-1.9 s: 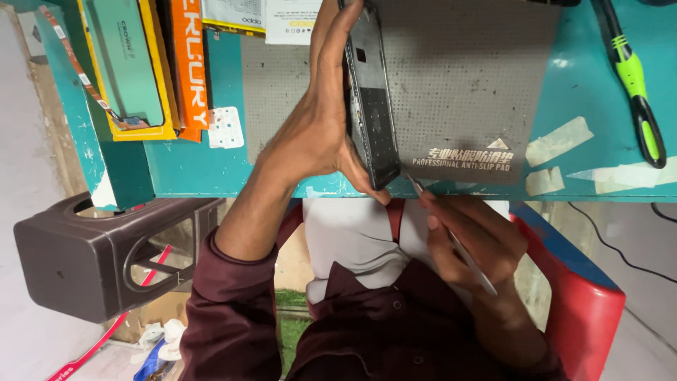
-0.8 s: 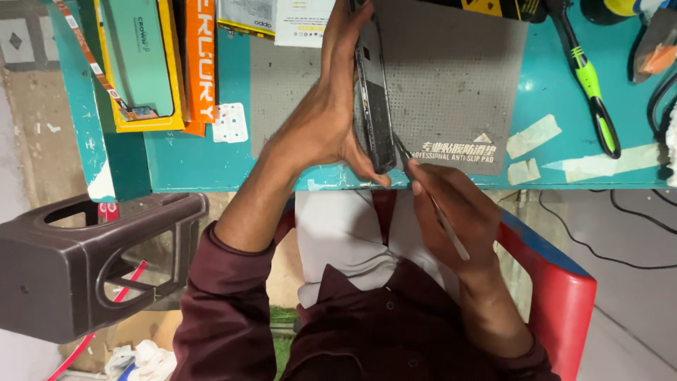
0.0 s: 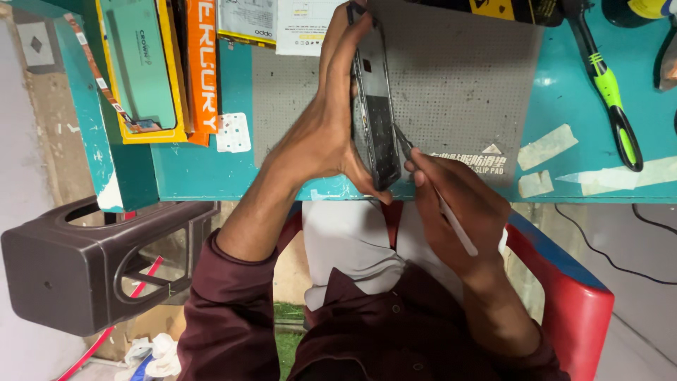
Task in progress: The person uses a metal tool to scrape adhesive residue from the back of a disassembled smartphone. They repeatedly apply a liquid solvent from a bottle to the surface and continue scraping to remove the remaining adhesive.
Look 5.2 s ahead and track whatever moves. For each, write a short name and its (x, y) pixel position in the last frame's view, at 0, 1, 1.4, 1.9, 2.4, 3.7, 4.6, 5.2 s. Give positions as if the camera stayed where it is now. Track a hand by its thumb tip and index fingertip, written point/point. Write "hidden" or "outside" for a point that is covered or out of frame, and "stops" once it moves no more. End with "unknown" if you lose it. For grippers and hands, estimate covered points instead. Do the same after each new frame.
disassembled smartphone frame: (374, 97) (374, 96) (371, 96) (369, 108) (368, 102) (269, 335) (264, 331) (260, 312)
metal tweezers: (438, 195) (564, 101) (465, 78) (440, 81) (434, 85) (323, 189) stops
black solvent bottle: (635, 11) (635, 11) (635, 11) (635, 11) (635, 11) (672, 26) (643, 48) (581, 98)
left hand: (384, 209)/(359, 26) (384, 201)/(363, 23) (386, 202)/(362, 20) (380, 197)/(358, 14) (376, 191)/outside outside/(149, 286) outside/(146, 279) outside/(118, 277)
right hand: (419, 171)/(418, 149) (458, 93)/(470, 79) (458, 103)/(468, 87) (488, 130)/(484, 92) (498, 147)/(487, 81) (574, 75)/(524, 28) (556, 94)/(509, 50) (519, 136)/(475, 105)

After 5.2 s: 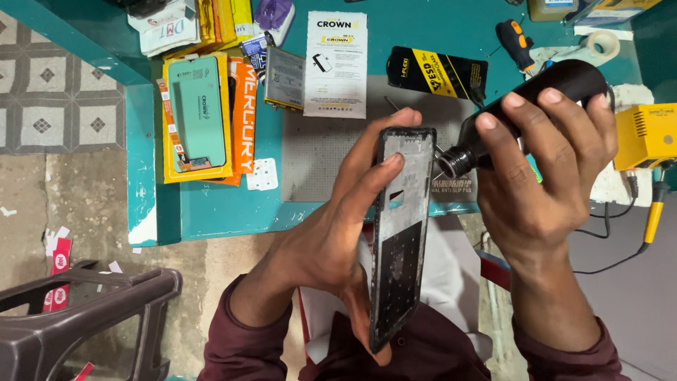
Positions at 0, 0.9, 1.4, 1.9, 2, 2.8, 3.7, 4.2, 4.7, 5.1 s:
disassembled smartphone frame: (402, 233) (394, 212) (394, 204) (387, 194) (385, 191) (372, 159) (370, 147) (378, 153) stops
metal tweezers: (436, 155) (436, 155) (436, 155) (436, 155) (436, 155) (436, 155) (445, 119) (453, 68) (440, 64) (432, 68)
black solvent bottle: (529, 114) (510, 161) (510, 176) (503, 189) (503, 190) (491, 171) (504, 100) stops
left hand: (377, 361)/(384, 169) (386, 344)/(381, 147) (393, 338)/(378, 140) (389, 333)/(374, 125) (392, 330)/(373, 117) (384, 279)/(348, 93) (379, 227)/(363, 97) (379, 235)/(369, 103) stops
right hand: (500, 144)/(483, 124) (477, 184)/(458, 176) (472, 200)/(456, 196) (468, 208)/(452, 209) (468, 209)/(450, 208) (463, 178)/(512, 146) (437, 136)/(448, 133) (411, 97)/(431, 72) (393, 89)/(420, 67) (390, 92)/(416, 73)

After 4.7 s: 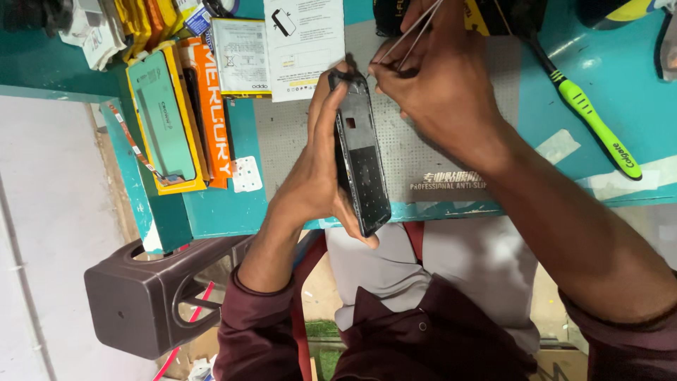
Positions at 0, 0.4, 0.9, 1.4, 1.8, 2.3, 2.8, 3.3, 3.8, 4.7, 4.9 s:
metal tweezers: (413, 32) (405, 37) (412, 57) (422, 67) (423, 70) (402, 53) (420, 83) (420, 81) (400, 67) (421, 101) (385, 59)
left hand: (372, 251)/(336, 89) (373, 250)/(338, 88) (377, 247)/(340, 87) (378, 249)/(341, 90) (376, 249)/(340, 91) (378, 249)/(341, 90) (377, 249)/(344, 87) (381, 249)/(351, 90) (380, 248)/(348, 89) stops
right hand: (375, 61)/(410, 20) (376, 63)/(408, 28) (380, 83)/(408, 43) (386, 95)/(415, 62) (387, 96)/(414, 71) (377, 72)/(394, 66) (376, 91)/(401, 76) (379, 109)/(414, 71) (375, 93)/(396, 65) (375, 115)/(408, 81) (366, 81)/(389, 56)

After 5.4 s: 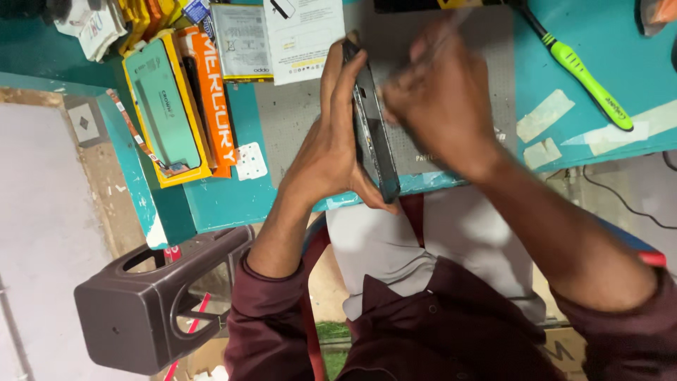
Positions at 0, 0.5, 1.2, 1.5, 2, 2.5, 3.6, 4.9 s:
metal tweezers: (432, 53) (448, 74) (455, 72) (459, 75) (456, 76) (453, 78) (454, 94) (458, 80)
right hand: (389, 82)/(418, 46) (391, 109)/(426, 80) (410, 105)/(435, 79) (415, 101)/(458, 65) (404, 102)/(454, 67) (403, 103)/(451, 68) (402, 122)/(440, 86) (401, 116)/(441, 79)

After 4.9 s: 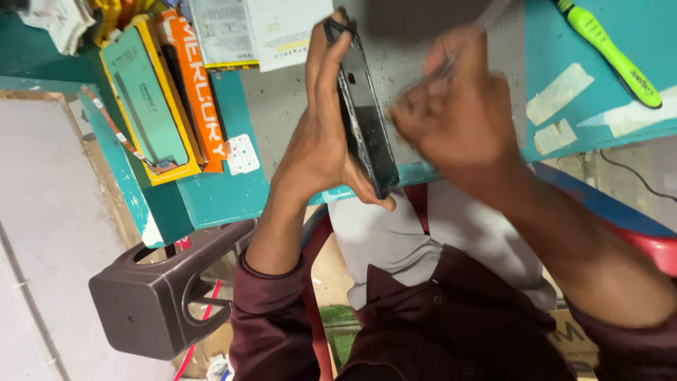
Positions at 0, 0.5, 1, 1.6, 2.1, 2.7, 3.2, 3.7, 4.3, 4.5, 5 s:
disassembled smartphone frame: (364, 108) (360, 105) (358, 104) (359, 106) (360, 105) (362, 102) (362, 102) (359, 101) (360, 102) (366, 82) (363, 70)
metal tweezers: (453, 61) (467, 84) (475, 86) (465, 87) (467, 86) (465, 97) (451, 99) (455, 118) (458, 101) (459, 74) (459, 74)
left hand: (392, 219)/(336, 44) (382, 219)/(327, 47) (388, 213)/(317, 46) (396, 213)/(323, 39) (396, 215)/(326, 43) (399, 210)/(324, 45) (396, 209)/(326, 39) (394, 208)/(323, 36) (393, 207)/(321, 32) (398, 181)/(320, 12) (396, 175)/(317, 2)
right hand: (393, 103)/(435, 61) (403, 124)/(447, 90) (407, 120)/(456, 92) (401, 121)/(449, 93) (401, 121)/(449, 93) (404, 131)/(448, 97) (403, 131)/(443, 101) (404, 135)/(443, 104) (404, 138)/(444, 98) (407, 118)/(445, 76) (406, 115)/(444, 75)

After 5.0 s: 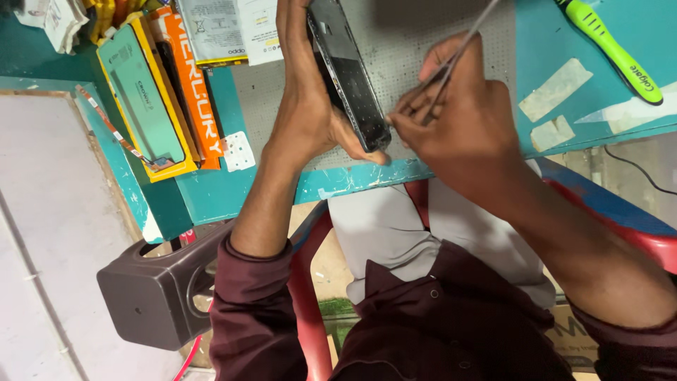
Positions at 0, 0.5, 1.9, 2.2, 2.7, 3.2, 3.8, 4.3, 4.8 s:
disassembled smartphone frame: (348, 66) (350, 65) (339, 80) (335, 92) (337, 99) (338, 100) (339, 99) (340, 103) (334, 97)
metal tweezers: (446, 68) (448, 63) (447, 76) (446, 77) (454, 81) (447, 80) (448, 80) (445, 77) (446, 67)
left hand: (387, 172)/outside (388, 167)/outside (385, 182)/(285, 23) (392, 179)/(289, 48) (399, 175)/(299, 79) (394, 155)/(302, 90) (395, 165)/(312, 94) (394, 161)/(324, 115) (382, 149)/(313, 123)
right hand: (395, 111)/(430, 70) (399, 109)/(435, 64) (401, 118)/(436, 77) (400, 119)/(434, 80) (401, 122)/(443, 85) (404, 124)/(436, 82) (399, 119)/(436, 82) (401, 124)/(433, 80) (400, 113)/(436, 68)

